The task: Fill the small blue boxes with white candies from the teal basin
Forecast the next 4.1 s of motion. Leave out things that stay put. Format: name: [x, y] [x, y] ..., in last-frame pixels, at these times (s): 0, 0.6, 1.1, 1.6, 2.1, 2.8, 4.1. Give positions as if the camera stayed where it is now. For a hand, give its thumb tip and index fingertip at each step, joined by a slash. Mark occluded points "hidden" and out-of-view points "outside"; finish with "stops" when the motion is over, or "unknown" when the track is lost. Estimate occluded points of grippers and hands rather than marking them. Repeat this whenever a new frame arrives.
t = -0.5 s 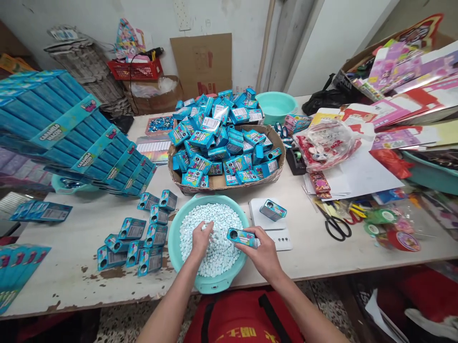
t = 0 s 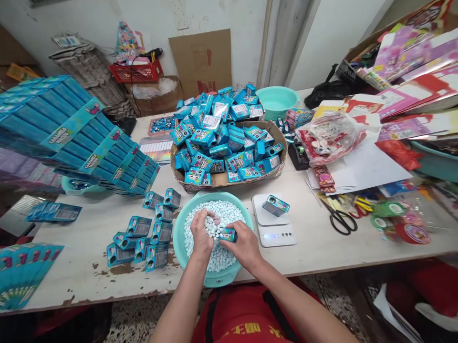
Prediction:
small blue candy box: [225, 234] [227, 234] [227, 233] [226, 230] [224, 237] [326, 239] [323, 237]
small blue candy box: [276, 206] [276, 206] [276, 206] [276, 206] [276, 206] [276, 206] [243, 229]
left hand: [207, 210]/[208, 215] [213, 208]/[216, 217] [213, 205]/[217, 214] [213, 205]/[216, 214] [224, 208]/[223, 216] [239, 216]/[240, 211] [222, 210]/[227, 214]
right hand: [224, 240]/[226, 230] [225, 240]/[228, 230] [225, 237]/[226, 229] [224, 235]/[226, 226] [223, 241]/[224, 231] [328, 238]/[336, 238] [243, 235]/[246, 225]

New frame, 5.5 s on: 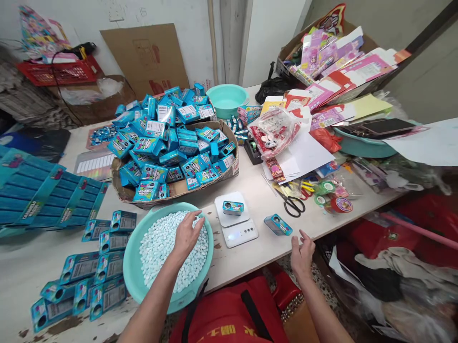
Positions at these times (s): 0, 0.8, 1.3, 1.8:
small blue candy box: [278, 226] [276, 227] [264, 235] [264, 235]
small blue candy box: [233, 208] [188, 232] [218, 252] [201, 255]
left hand: [203, 217]/[203, 212] [194, 237]/[190, 232] [175, 256]/[176, 249] [179, 252]/[185, 245]
right hand: [294, 236]/[298, 229] [270, 229]/[280, 229] [216, 261]/[219, 247] [199, 264]/[205, 249]

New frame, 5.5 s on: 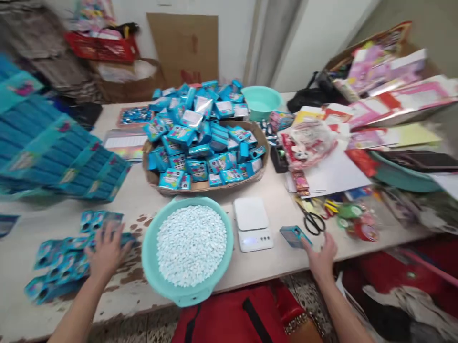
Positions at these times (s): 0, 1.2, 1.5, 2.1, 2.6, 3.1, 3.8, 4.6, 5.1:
small blue candy box: [295, 236] [249, 244] [216, 255] [223, 245] [259, 216] [259, 211] [259, 211] [127, 220] [125, 227]
small blue candy box: [125, 241] [112, 254] stops
small blue candy box: [231, 176] [231, 176] [231, 176] [231, 176] [231, 176] [234, 174] [268, 233] [307, 248] [279, 254]
left hand: [132, 236]/[126, 223] [192, 228]/[192, 235] [183, 227]/[185, 236] [189, 221]/[188, 229] [194, 232]/[193, 223] [235, 176]/[228, 171] [254, 234]/[248, 233] [134, 216]/[119, 212] [153, 224]/[152, 216]
right hand: [305, 238]/[326, 230] [247, 250]/[251, 238] [218, 258]/[219, 246] [223, 251]/[227, 238] [257, 218]/[265, 208] [284, 261]/[287, 254] [279, 241]/[280, 228] [334, 240]/[302, 224] [296, 232]/[264, 230]

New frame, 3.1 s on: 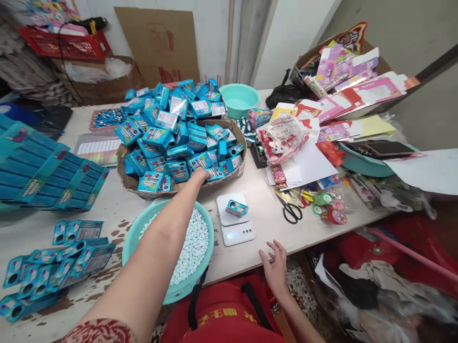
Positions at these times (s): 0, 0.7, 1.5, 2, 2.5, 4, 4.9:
small blue candy box: [237, 208] [237, 208] [100, 230] [105, 233] stops
small blue candy box: [214, 173] [242, 227] [279, 237] [253, 245] [214, 249] [181, 247] [182, 245]
left hand: [215, 175]/[208, 171] [228, 230]/[224, 229] [107, 225]/[90, 222] [132, 231]/[131, 223] [191, 232]/[186, 231] [158, 223]/[161, 227] [165, 224]/[170, 225]
right hand: [262, 250]/[265, 244] [250, 233]/[254, 221] [299, 227]/[274, 215] [267, 223]/[240, 224] [213, 242]/[220, 231] [172, 253]/[179, 242] [175, 251]/[182, 240]

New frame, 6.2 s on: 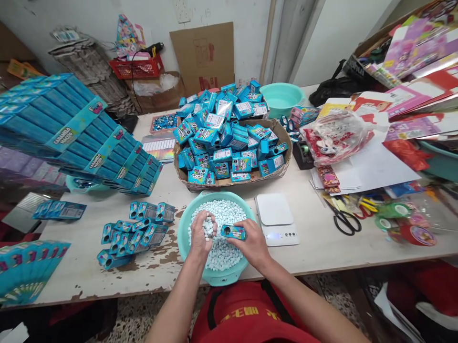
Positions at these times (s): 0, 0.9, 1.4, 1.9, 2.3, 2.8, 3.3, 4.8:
small blue candy box: [233, 232] [227, 231] [227, 231] [232, 235] [247, 233] [282, 207] stops
small blue candy box: [198, 176] [198, 176] [198, 176] [198, 176] [198, 176] [206, 174] [247, 210] [254, 239]
left hand: [209, 212]/[211, 216] [211, 203]/[213, 212] [216, 205]/[215, 209] [221, 206]/[217, 211] [217, 212]/[214, 210] [211, 177]/[199, 166] [247, 219]/[235, 194] [219, 214]/[218, 216]
right hand: [228, 238]/[233, 227] [218, 237]/[226, 226] [220, 237]/[227, 227] [226, 241]/[232, 229] [248, 237]/[253, 224] [280, 206]/[286, 201] [273, 225]/[272, 211] [247, 240]/[250, 230]

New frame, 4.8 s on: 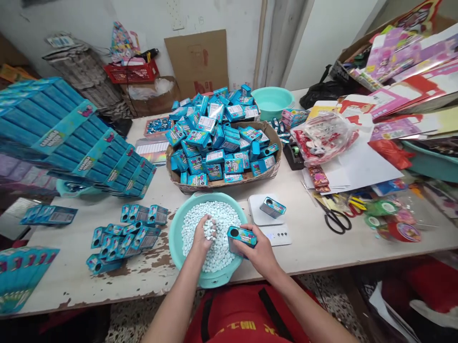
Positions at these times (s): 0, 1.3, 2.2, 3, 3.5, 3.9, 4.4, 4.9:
small blue candy box: [242, 237] [220, 232] [223, 229] [227, 223] [214, 229] [216, 231] [220, 230] [224, 226]
left hand: [210, 214]/[210, 217] [209, 207]/[207, 210] [208, 205]/[211, 207] [222, 232]/[219, 230] [195, 211]/[198, 214] [200, 208]/[202, 211] [206, 205]/[207, 213] [214, 204]/[211, 208]
right hand: [235, 239]/[239, 229] [217, 235]/[216, 225] [216, 233]/[217, 223] [224, 228]/[227, 218] [215, 237]/[215, 226] [215, 238]/[214, 226] [217, 235]/[216, 225] [218, 233]/[218, 223]

